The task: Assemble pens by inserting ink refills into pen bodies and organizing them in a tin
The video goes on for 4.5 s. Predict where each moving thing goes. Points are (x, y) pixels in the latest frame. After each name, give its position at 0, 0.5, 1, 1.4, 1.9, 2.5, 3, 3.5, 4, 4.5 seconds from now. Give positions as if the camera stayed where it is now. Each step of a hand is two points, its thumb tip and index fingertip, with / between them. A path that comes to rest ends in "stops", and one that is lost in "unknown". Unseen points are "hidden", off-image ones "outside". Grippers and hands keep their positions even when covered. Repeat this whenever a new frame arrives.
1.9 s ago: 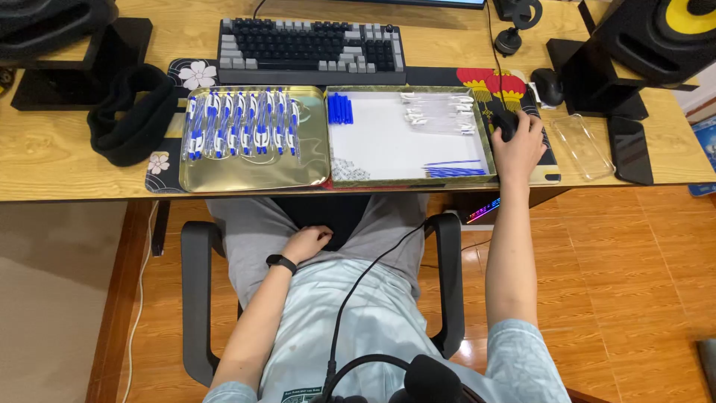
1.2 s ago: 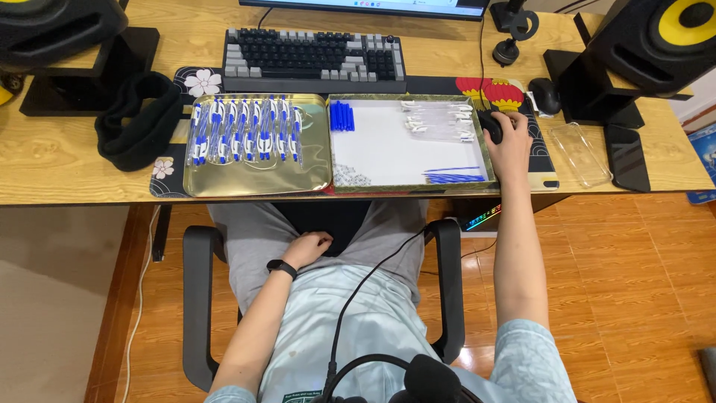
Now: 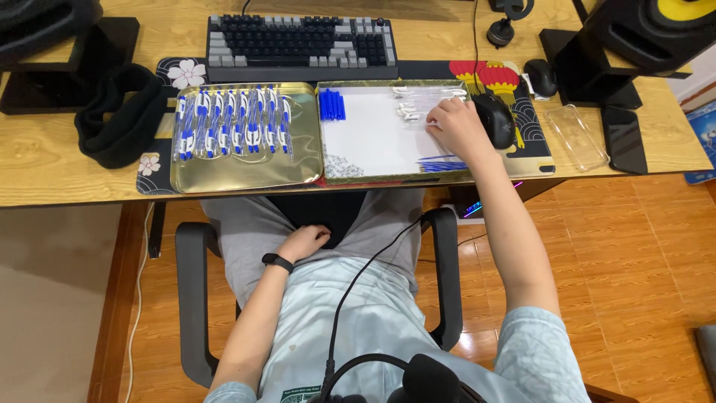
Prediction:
clear pen barrel with white clip: (439, 125) (358, 198) (321, 203) (344, 222) (347, 223) (346, 217) (322, 197) (321, 195) (321, 199) (323, 203)
small metal spring: hidden hidden hidden hidden hidden hidden hidden hidden (360, 149) (345, 189)
left hand: (330, 233)/(331, 231) (343, 208)/(367, 211) (315, 193)/(321, 195) (351, 213)/(351, 213) (352, 214)/(354, 216) (351, 212)/(352, 211) (329, 197)/(326, 189) (327, 195)/(325, 189) (330, 200)/(329, 187) (333, 202)/(337, 190)
right hand: (428, 129)/(432, 122) (366, 213)/(362, 207) (362, 167)/(357, 159) (347, 163)/(344, 158) (344, 161)/(343, 157) (352, 162)/(352, 160) (370, 153)/(362, 146) (347, 158)/(342, 154) (362, 154)/(355, 145) (349, 191)/(339, 183)

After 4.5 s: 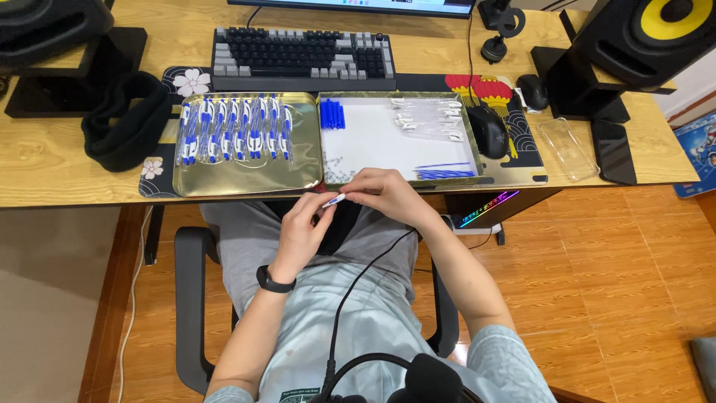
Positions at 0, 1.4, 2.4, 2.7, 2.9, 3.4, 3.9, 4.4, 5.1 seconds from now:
thin blue ink refill: hidden (407, 182) (365, 201) (365, 190) (371, 177) (363, 184) hidden hidden hidden
blue pen plunger: hidden hidden hidden hidden hidden hidden (341, 114) (353, 113) (366, 133)
right hand: (348, 196)/(338, 187) (398, 185)/(391, 182) (371, 203)/(362, 196) (376, 186)/(371, 181) (389, 167)/(382, 161) (378, 172)/(372, 168) (357, 140)/(352, 131) (358, 128)/(359, 126) (370, 149)/(368, 146)

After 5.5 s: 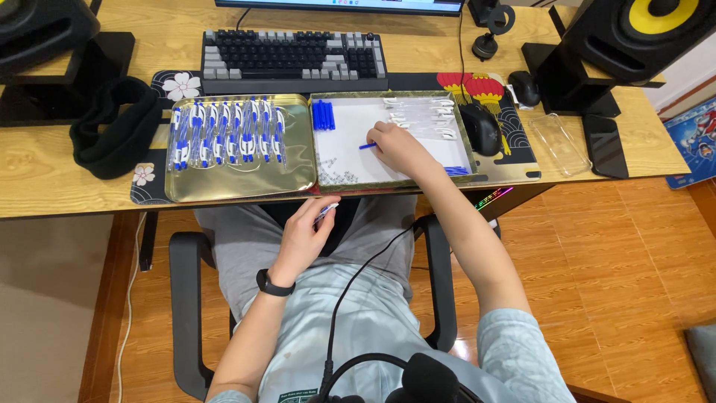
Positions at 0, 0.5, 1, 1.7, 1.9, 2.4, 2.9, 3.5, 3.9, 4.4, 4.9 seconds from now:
clear pen barrel with white clip: (320, 215) (318, 214) (317, 220) (320, 221) (320, 221) (325, 219) (340, 216) (345, 220) (341, 215) (335, 210) (353, 212)
blue pen plunger: (368, 146) (367, 140) (349, 203) (345, 206) (344, 209) (341, 211) (365, 211) (368, 216) (365, 209) (359, 204) (375, 202)
left hand: (332, 210)/(339, 199) (332, 210)/(338, 197) (335, 212)/(339, 204) (337, 214)/(338, 206) (337, 214)/(338, 206) (340, 218)/(338, 203) (337, 216)/(342, 210) (345, 220)/(350, 212) (342, 218)/(346, 213) (332, 213)/(340, 202) (333, 213)/(335, 198)
right hand: (378, 147)/(372, 144) (364, 148)/(363, 141) (352, 205)/(351, 188) (347, 208)/(344, 197) (356, 203)/(346, 194) (346, 211)/(346, 204) (356, 215)/(357, 176) (357, 243)/(359, 172) (379, 217)/(377, 168) (384, 205)/(382, 167) (359, 210)/(358, 205)

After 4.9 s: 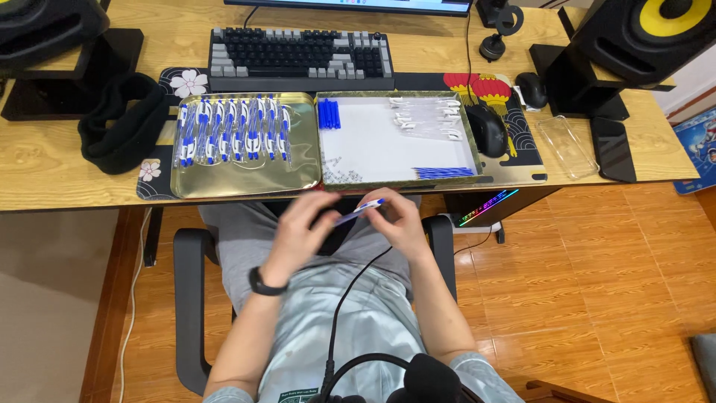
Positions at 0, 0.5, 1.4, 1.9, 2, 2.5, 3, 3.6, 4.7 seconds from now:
clear pen barrel with white clip: (358, 212) (356, 171) hidden hidden hidden (291, 126) stops
blue pen plunger: (380, 201) (378, 163) hidden hidden hidden (296, 152) stops
clear pen barrel with white clip: hidden hidden hidden (434, 137) (434, 137) (397, 139) (310, 193) (295, 182) (324, 214)
small metal spring: hidden hidden hidden hidden hidden hidden hidden (343, 156) (349, 203)
left hand: (337, 212)/(340, 197) (294, 153)/(289, 140) (296, 144)/(294, 133) (299, 140)/(296, 126) (303, 153)/(303, 137) (327, 207)/(333, 195) (309, 196)/(310, 186) (302, 198)/(295, 190) (339, 213)/(328, 209)
right hand: (363, 210)/(363, 204) (358, 171)/(360, 164) (340, 128)/(337, 118) (429, 141)/(429, 134) (432, 142)/(430, 135) (394, 156)/(388, 133) (338, 182)/(331, 167) (344, 159)/(344, 156) (355, 199)/(350, 195)

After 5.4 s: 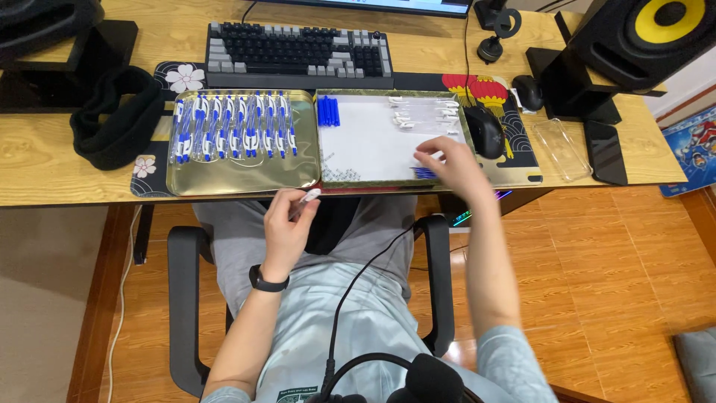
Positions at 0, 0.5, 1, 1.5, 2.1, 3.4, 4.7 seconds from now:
clear pen barrel with white clip: (302, 203) (308, 205) (317, 213) (320, 215) (326, 214) (318, 212) (313, 201)
thin blue ink refill: hidden (439, 173) (404, 187) (360, 204) (373, 185) (351, 197) (310, 203)
left hand: (315, 200)/(306, 199) (321, 202)/(312, 201) (338, 212)/(328, 203) (337, 213)/(332, 209) (341, 212)/(344, 198) (336, 210)/(336, 198) (325, 203)/(320, 189)
right hand: (416, 155)/(418, 150) (432, 178)/(435, 171) (396, 180)/(394, 171) (364, 207)/(360, 202) (378, 183)/(371, 174) (374, 185)/(381, 175) (350, 145)/(349, 143)

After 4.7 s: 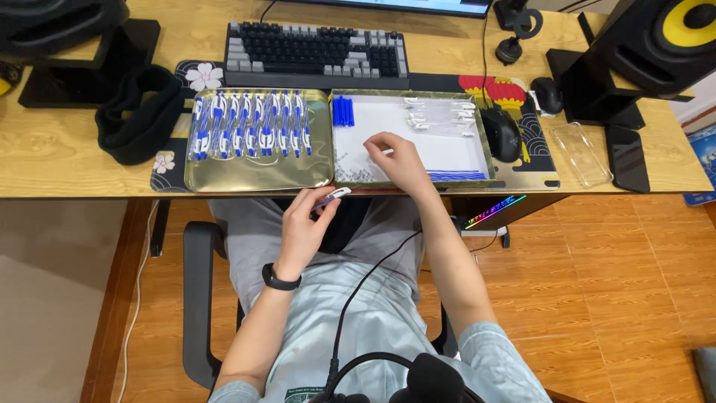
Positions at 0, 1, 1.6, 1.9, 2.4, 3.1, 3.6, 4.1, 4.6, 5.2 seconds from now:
right hand: (365, 145)/(364, 143) (384, 138)/(392, 144) (358, 138)/(362, 116) (348, 122)/(350, 98) (352, 112)/(350, 106) (491, 137)/(508, 109) (500, 134)/(512, 112) (490, 90)/(501, 77) (353, 133)/(355, 104) (357, 124)/(361, 111)

